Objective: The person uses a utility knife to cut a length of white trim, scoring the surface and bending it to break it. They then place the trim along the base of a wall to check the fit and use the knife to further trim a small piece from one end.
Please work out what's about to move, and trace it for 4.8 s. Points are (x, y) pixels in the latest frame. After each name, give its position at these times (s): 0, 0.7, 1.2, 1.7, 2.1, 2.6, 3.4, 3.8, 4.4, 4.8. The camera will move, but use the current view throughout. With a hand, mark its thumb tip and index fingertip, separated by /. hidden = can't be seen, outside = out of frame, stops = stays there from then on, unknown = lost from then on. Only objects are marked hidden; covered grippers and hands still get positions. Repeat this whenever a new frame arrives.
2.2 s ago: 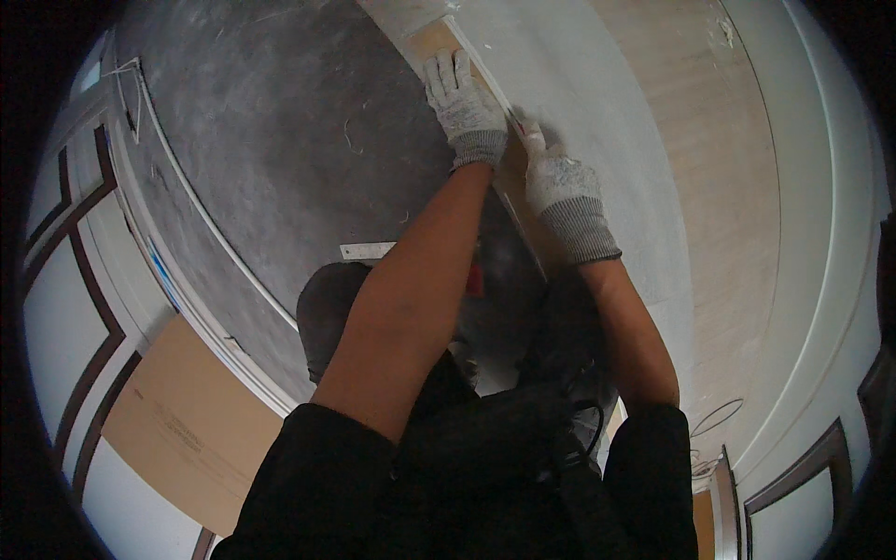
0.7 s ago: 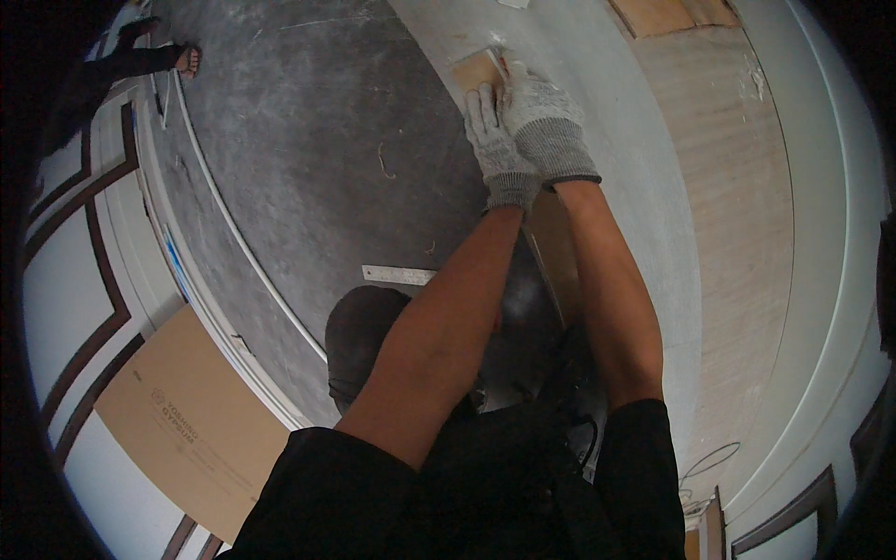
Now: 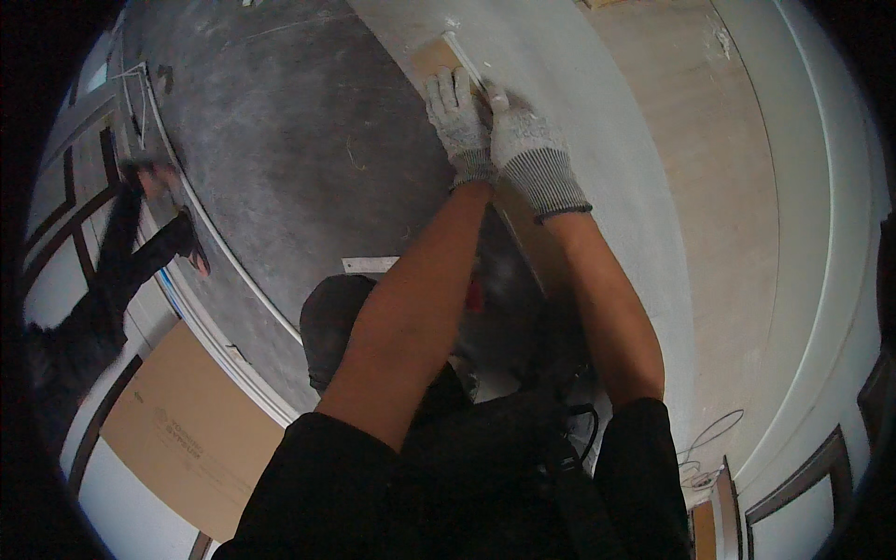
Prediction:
red utility knife: (483, 92) (539, 187) (545, 198) (560, 229) (560, 228) (545, 197) (561, 238) (575, 271) (623, 321) (558, 233)
left hand: (490, 96)/(457, 69) (474, 95)/(458, 64) (475, 96)/(459, 65) (480, 100)/(460, 66) (476, 96)/(456, 64) (478, 88)/(458, 60) (476, 86)/(456, 61) (481, 89)/(462, 63) (541, 193)/(526, 163) (535, 206)/(515, 180)
right hand: (495, 121)/(494, 83) (546, 231)/(548, 178) (557, 251)/(559, 199) (567, 275)/(574, 229) (564, 256)/(570, 213) (545, 229)/(552, 181) (563, 278)/(567, 227) (580, 307)/(584, 263) (617, 339)/(636, 306) (560, 256)/(566, 221)

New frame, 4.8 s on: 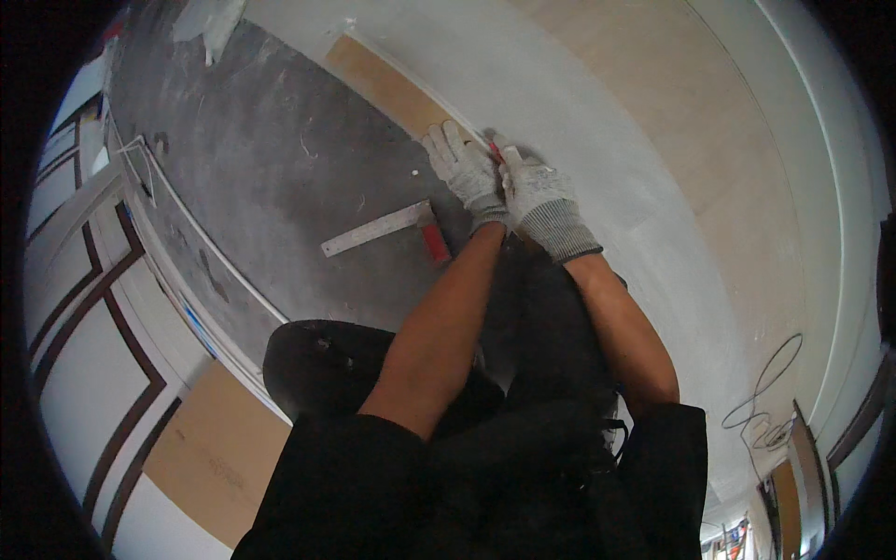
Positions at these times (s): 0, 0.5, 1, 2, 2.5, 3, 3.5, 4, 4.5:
red utility knife: (497, 153) (494, 154) (527, 186) (651, 322) (640, 309) (655, 319) (670, 277) (551, 197) (535, 189)
left hand: (477, 142)/(447, 123) (478, 138)/(444, 120) (476, 146)/(449, 123) (472, 136)/(448, 118) (463, 141)/(441, 121) (507, 178)/(477, 159) (510, 179)/(483, 160) (521, 172)/(485, 155) (515, 167)/(480, 150)
right hand: (507, 174)/(504, 140) (506, 182)/(503, 144) (535, 222)/(535, 181) (644, 324)/(660, 311) (636, 317)/(655, 302) (648, 321)/(664, 307) (665, 291)/(670, 257) (556, 206)/(547, 174) (546, 209)/(534, 175)

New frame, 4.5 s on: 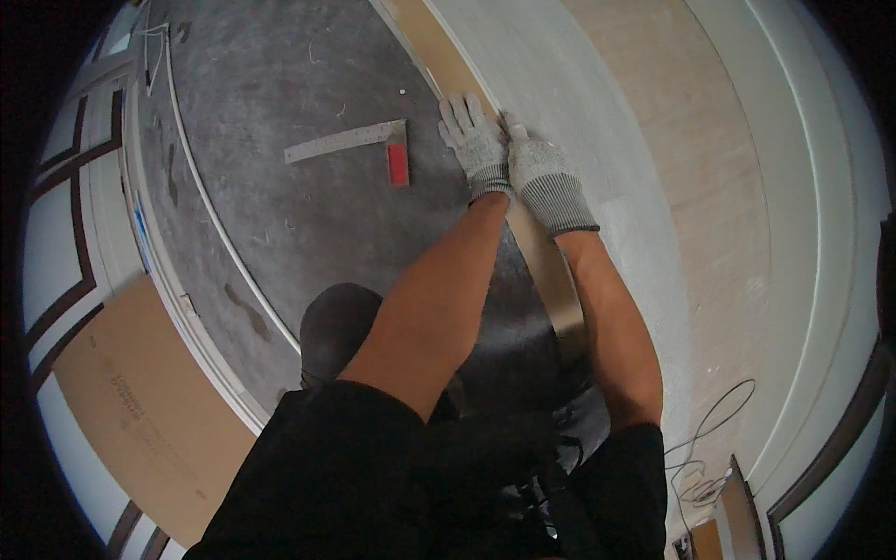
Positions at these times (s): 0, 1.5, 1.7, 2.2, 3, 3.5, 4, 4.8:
red utility knife: (507, 129) (526, 195) (540, 212) (504, 146) (513, 165) (532, 203) (548, 237) (527, 188)
left hand: (493, 119)/(467, 94) (471, 113)/(454, 92) stops
right hand: (513, 147)/(510, 119) (535, 227)/(533, 188) (547, 234)/(544, 195) (504, 163)/(511, 130) (517, 187)/(517, 152) (538, 234)/(540, 194) (555, 268)/(556, 228) (532, 212)/(535, 177)

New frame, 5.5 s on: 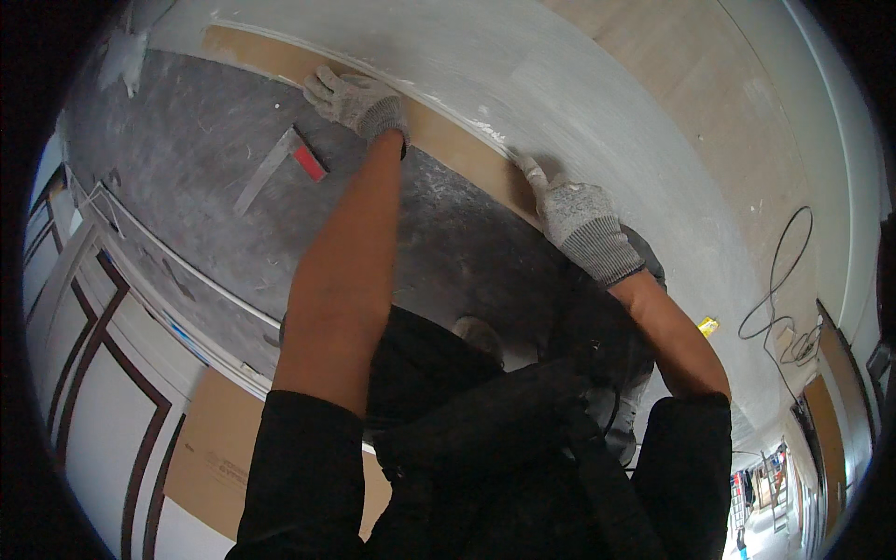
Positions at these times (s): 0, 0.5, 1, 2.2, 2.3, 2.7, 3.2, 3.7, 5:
red utility knife: (522, 165) (567, 201) (671, 277) (530, 176) (529, 177) (527, 173) (563, 199) (588, 223) (583, 219)
left hand: (354, 72)/(325, 65) (359, 69)/(332, 62) (367, 61)/(337, 60) (472, 144)/(441, 131) (470, 144)/(438, 130) stops
right hand: (545, 202)/(526, 150) (582, 222)/(569, 170) (656, 280)/(678, 266) (543, 191)/(536, 162) (541, 192)/(536, 163) (541, 195)/(536, 163) (573, 224)/(565, 187) (601, 247)/(592, 205) (591, 237)/(585, 195)

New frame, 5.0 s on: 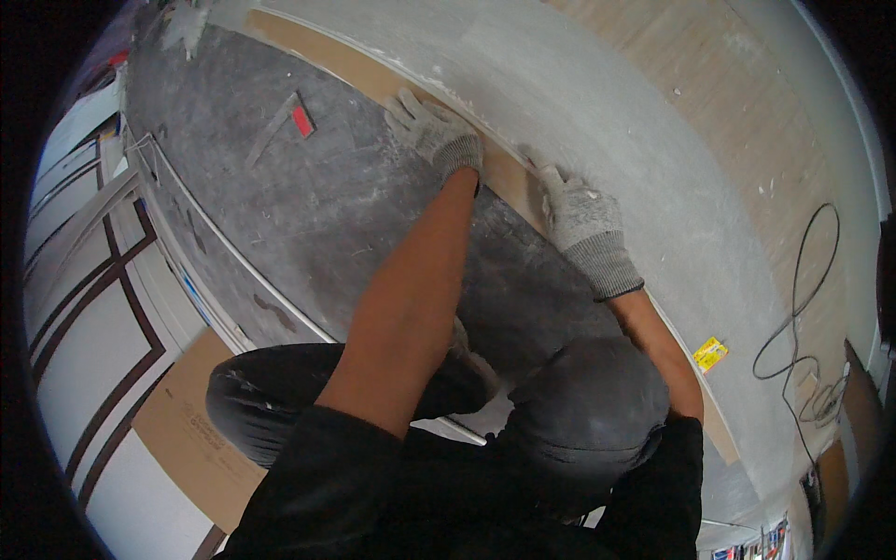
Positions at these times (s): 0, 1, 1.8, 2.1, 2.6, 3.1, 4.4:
red utility knife: (538, 174) (575, 209) (668, 300) (660, 281) (671, 275) (679, 294) (562, 194)
left hand: (429, 103)/(408, 92) (436, 102)/(413, 89) (448, 104)/(416, 91) (445, 111)/(412, 100) (526, 161)/(493, 144) (547, 162)/(513, 139) (520, 161)/(486, 143)
right hand: (549, 197)/(538, 147) (588, 241)/(578, 188) (659, 300)/(680, 280) (653, 287)/(671, 267) (660, 286)/(679, 264) (670, 300)/(689, 277) (573, 215)/(567, 173)

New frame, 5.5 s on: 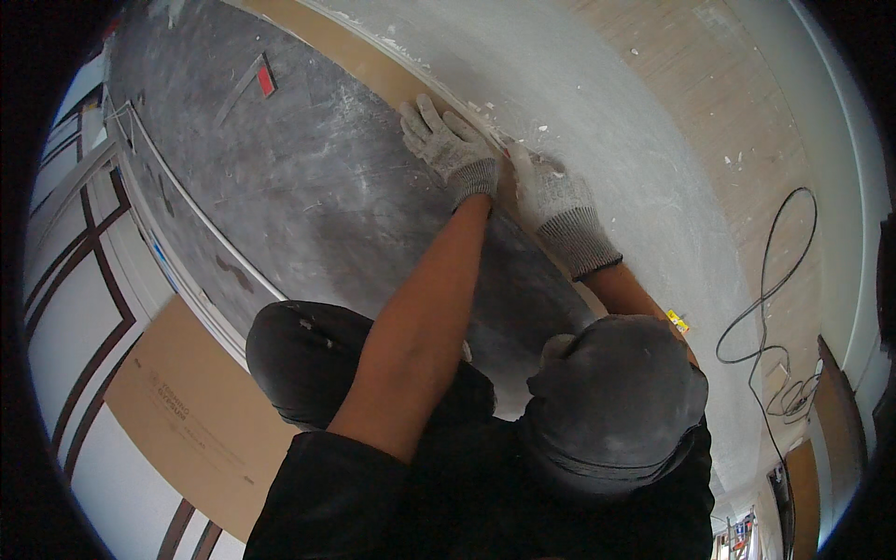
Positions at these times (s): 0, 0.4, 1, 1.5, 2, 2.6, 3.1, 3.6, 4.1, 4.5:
red utility knife: (511, 154) (552, 193) (603, 247) (533, 190) (527, 183) (538, 196) (564, 214) (527, 171) (530, 180) (565, 216)
left hand: (452, 113)/(423, 97) (450, 110)/(423, 94) (448, 108)/(419, 94) (444, 111)/(416, 98) (492, 149)/(460, 132) stops
right hand: (514, 178)/(516, 142) (560, 218)/(556, 176) (605, 276)/(611, 224) (536, 206)/(536, 173) (537, 202)/(538, 168) (546, 215)/(549, 199) (574, 239)/(569, 207) (537, 191)/(530, 157) (537, 196)/(536, 167) (565, 233)/(565, 204)

